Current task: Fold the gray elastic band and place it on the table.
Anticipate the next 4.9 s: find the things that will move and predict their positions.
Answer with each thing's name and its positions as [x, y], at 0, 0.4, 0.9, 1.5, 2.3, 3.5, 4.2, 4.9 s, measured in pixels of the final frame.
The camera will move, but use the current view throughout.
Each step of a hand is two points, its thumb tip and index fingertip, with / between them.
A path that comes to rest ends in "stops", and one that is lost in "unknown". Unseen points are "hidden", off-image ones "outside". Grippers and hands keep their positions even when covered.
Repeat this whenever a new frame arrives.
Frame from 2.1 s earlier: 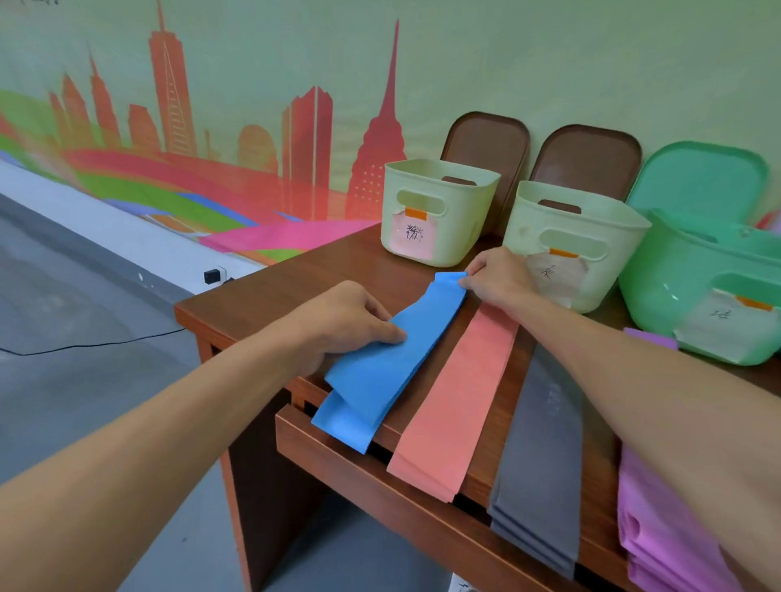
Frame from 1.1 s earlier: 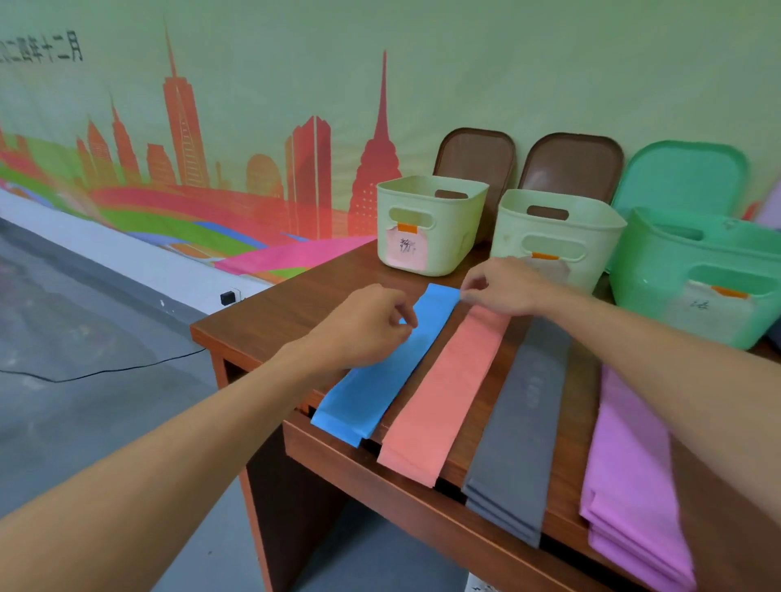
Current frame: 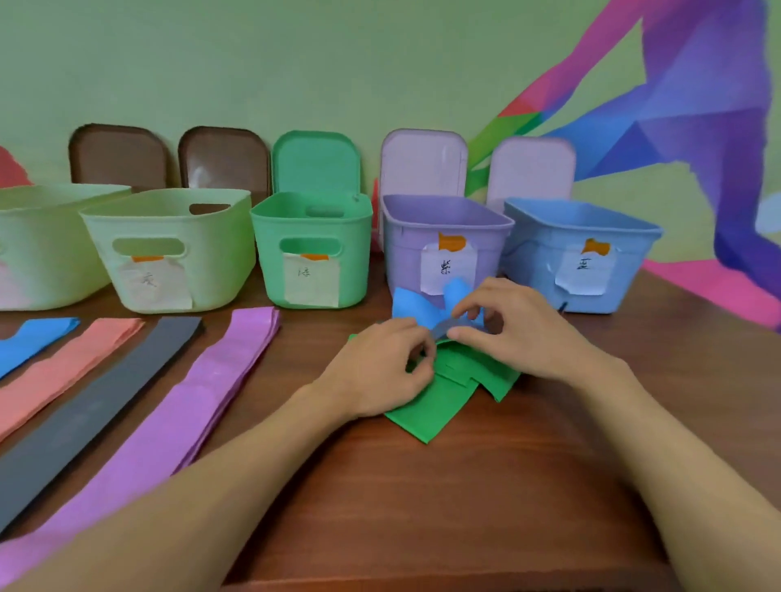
gray elastic band: [447, 327] [472, 324] [494, 315] [440, 311] [474, 273] [194, 292] [29, 398] [73, 418]
blue elastic band: [432, 306] [432, 306] [437, 308] [416, 314] stops
left hand: [430, 358]/[432, 355] [446, 363]/[432, 360] [424, 311]/[409, 283] [380, 300]/[387, 287] [416, 204]/[392, 208] [180, 278]/[157, 318] outside [31, 455]/[27, 423]
right hand: [448, 333]/[455, 323] [474, 319]/[471, 317] [481, 298]/[475, 298] [481, 303]/[477, 302] [446, 175]/[457, 184] [343, 207]/[352, 208] [164, 292]/[183, 293] [176, 321]/[196, 328]

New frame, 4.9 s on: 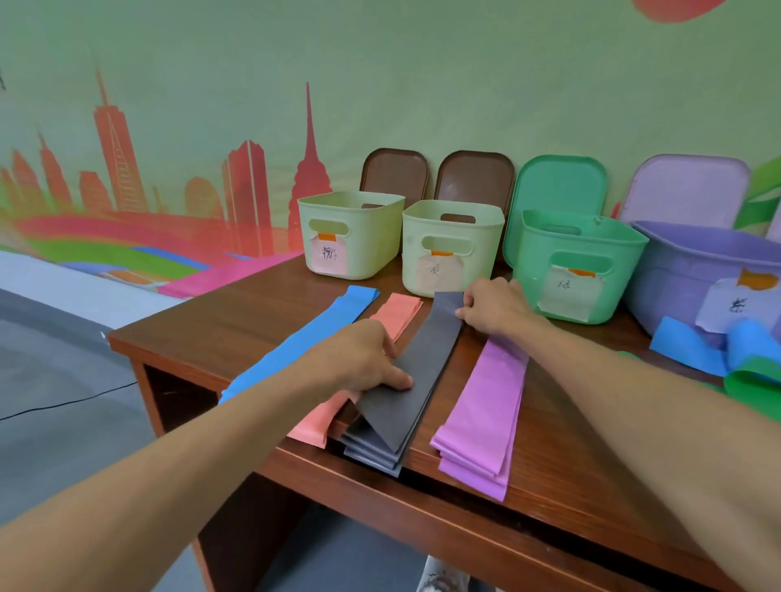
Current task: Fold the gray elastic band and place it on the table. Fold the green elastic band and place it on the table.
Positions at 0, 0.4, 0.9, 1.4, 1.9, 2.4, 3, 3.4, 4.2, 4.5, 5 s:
green elastic band: [757, 382] [757, 382] [757, 382] [773, 420] [762, 384] [771, 364] [746, 339] [757, 382] outside outside [703, 346]
left hand: [417, 377]/[400, 355] [417, 368]/[408, 364] [592, 364]/[596, 362] [666, 387]/[670, 369] [753, 373]/[712, 373] [738, 363]/[736, 378] [705, 344]/[733, 336] [682, 339]/[701, 330] outside outside [675, 340]/[698, 358]
right hand: [455, 307]/[468, 316] [455, 302]/[472, 299] [629, 317]/[625, 319] [740, 370]/[743, 368] [772, 342]/[767, 348] outside [735, 355]/[736, 314] [716, 344]/[724, 348] outside outside outside

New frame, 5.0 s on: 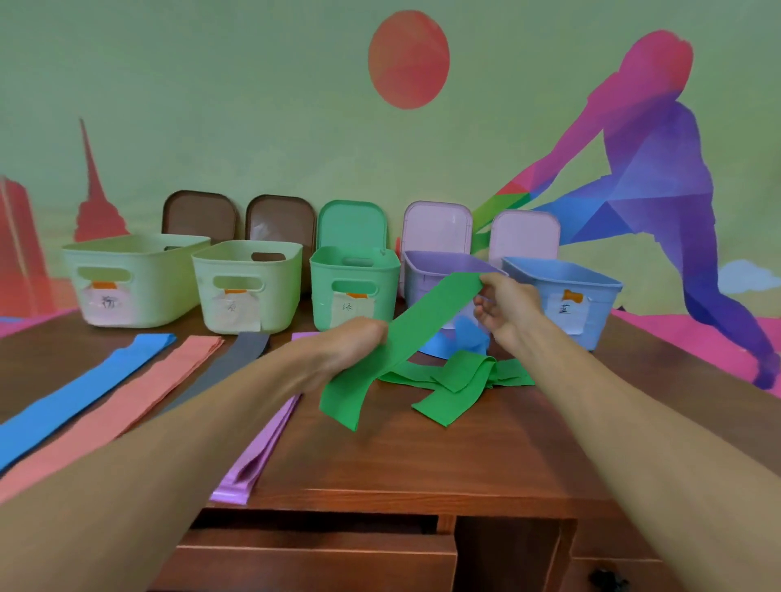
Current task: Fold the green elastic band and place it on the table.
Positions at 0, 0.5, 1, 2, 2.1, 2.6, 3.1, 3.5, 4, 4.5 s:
green elastic band: [403, 338] [356, 379] [335, 400] [327, 422] stops
green elastic band: [455, 388] [455, 388] [455, 388] [455, 388] [455, 388] [458, 391] [466, 385] [486, 362] [523, 337] [509, 324]
left hand: [381, 337]/[394, 347] [339, 399]/[346, 411] [337, 421]/[331, 415] [377, 375]/[379, 376] [404, 375]/[408, 378] [431, 366]/[438, 356] [457, 353]/[449, 361] [459, 304]/[470, 319] [517, 345]/[512, 353] [502, 324]/[501, 333]
right hand: [477, 282]/[478, 281] [394, 308]/[396, 308] [353, 339]/[359, 341] [411, 332]/[410, 337] [434, 329]/[432, 334] [459, 381]/[465, 369] [466, 367]/[468, 360] [482, 334]/[487, 342] [550, 269]/[547, 278] [561, 268]/[561, 281]

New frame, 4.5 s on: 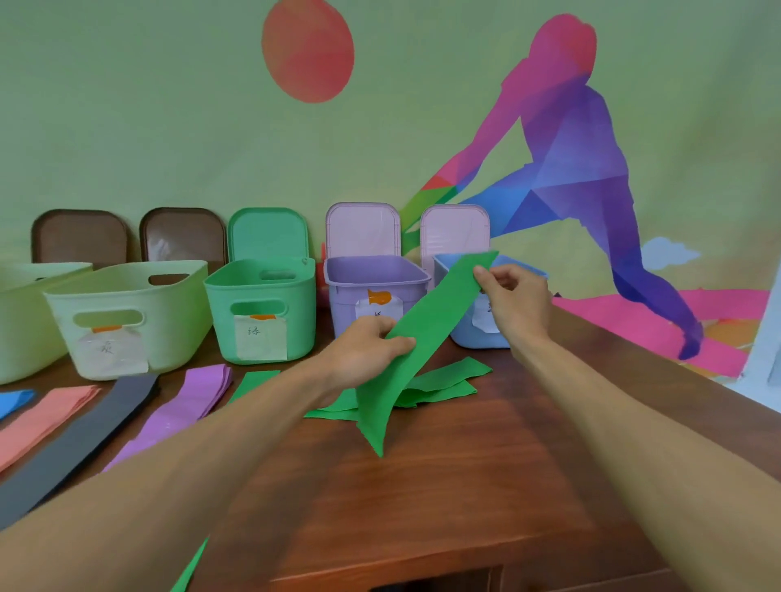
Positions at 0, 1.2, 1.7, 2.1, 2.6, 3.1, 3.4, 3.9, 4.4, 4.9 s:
green elastic band: [415, 341] [188, 474] [207, 463] [217, 467] [222, 452] stops
green elastic band: [444, 376] [444, 376] [444, 376] [444, 376] [444, 376] [444, 376] [425, 383] [427, 382] [439, 374] [442, 344]
left hand: [414, 339]/[416, 348] [197, 480]/[199, 474] [177, 496]/[189, 455] [192, 504]/[195, 460] [235, 451]/[248, 428] [376, 390]/[381, 380] [412, 396]/[394, 385] [400, 395]/[389, 378] [418, 387]/[399, 357] [415, 359]/[401, 373]
right hand: [477, 266]/[479, 281] [251, 359]/[267, 366] [255, 372]/[272, 381] [255, 377]/[275, 379] [288, 355]/[298, 367] [401, 350]/[400, 354] [438, 347]/[441, 359] [468, 363]/[489, 364] [482, 337]/[482, 331] [508, 330]/[498, 328]

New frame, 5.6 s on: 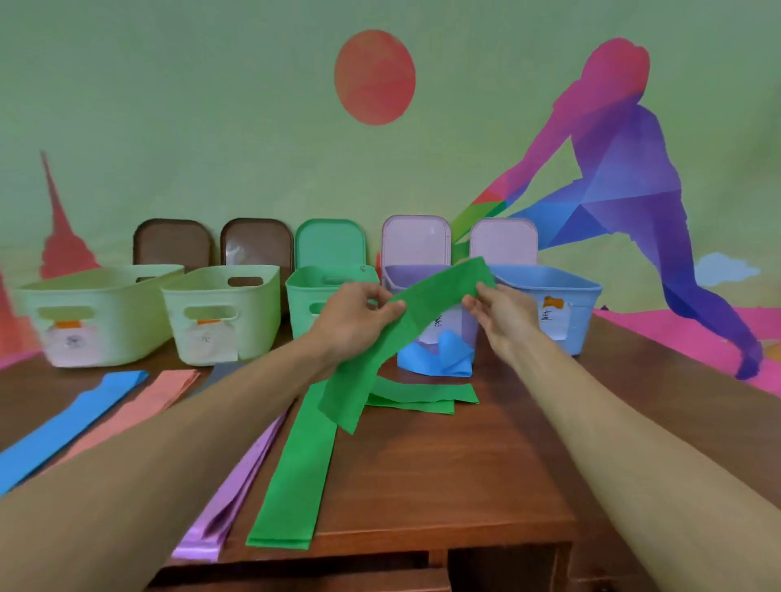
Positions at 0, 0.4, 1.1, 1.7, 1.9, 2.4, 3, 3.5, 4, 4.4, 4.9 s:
green elastic band: [397, 326] [314, 403] [309, 441] [313, 445] [312, 448] [303, 466] stops
green elastic band: [409, 395] [409, 395] [409, 395] [409, 395] [409, 395] [409, 395] [423, 397] [433, 370] [436, 368] [437, 350] [433, 364]
left hand: [406, 300]/[404, 314] [326, 394]/[327, 405] [308, 461]/[306, 435] [300, 463]/[294, 435] [305, 465]/[296, 419] [397, 407]/[405, 399] [407, 391]/[404, 378] [421, 369]/[415, 359] [425, 369]/[415, 377] [453, 342]/[447, 346] [435, 374]/[425, 385]
right hand: [475, 288]/[474, 283] [393, 315]/[403, 318] [331, 353]/[343, 355] [335, 364]/[350, 363] [337, 364]/[356, 361] [446, 371]/[446, 376] [452, 391]/[455, 379] [471, 357]/[475, 354] [508, 339]/[515, 339] [503, 344]/[504, 337] [500, 318]/[497, 316]

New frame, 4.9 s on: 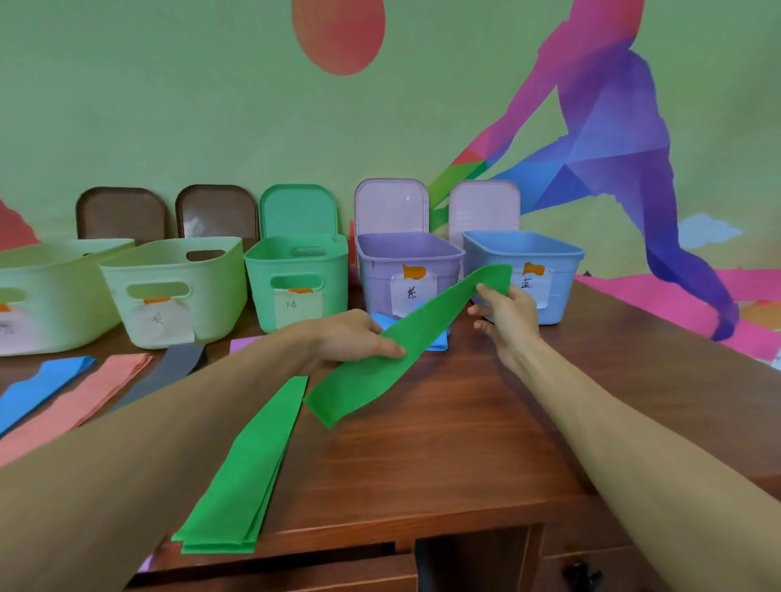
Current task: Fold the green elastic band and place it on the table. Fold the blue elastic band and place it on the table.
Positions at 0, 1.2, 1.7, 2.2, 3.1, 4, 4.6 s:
green elastic band: [408, 338] [254, 415] [259, 427] [231, 451] [288, 375] stops
blue elastic band: [433, 339] [433, 339] [433, 339] [433, 339] [424, 329] [428, 331] [450, 331]
left hand: [405, 351]/[395, 362] [243, 449]/[242, 449] [248, 452]/[238, 444] [260, 449]/[245, 437] [401, 336]/[407, 325] [392, 340]/[386, 314] [381, 346]/[391, 329]
right hand: [477, 288]/[474, 285] [298, 343]/[309, 341] [301, 345]/[308, 345] [321, 336]/[324, 340] [448, 317]/[450, 326] [443, 310]/[450, 316] [474, 311]/[480, 304]

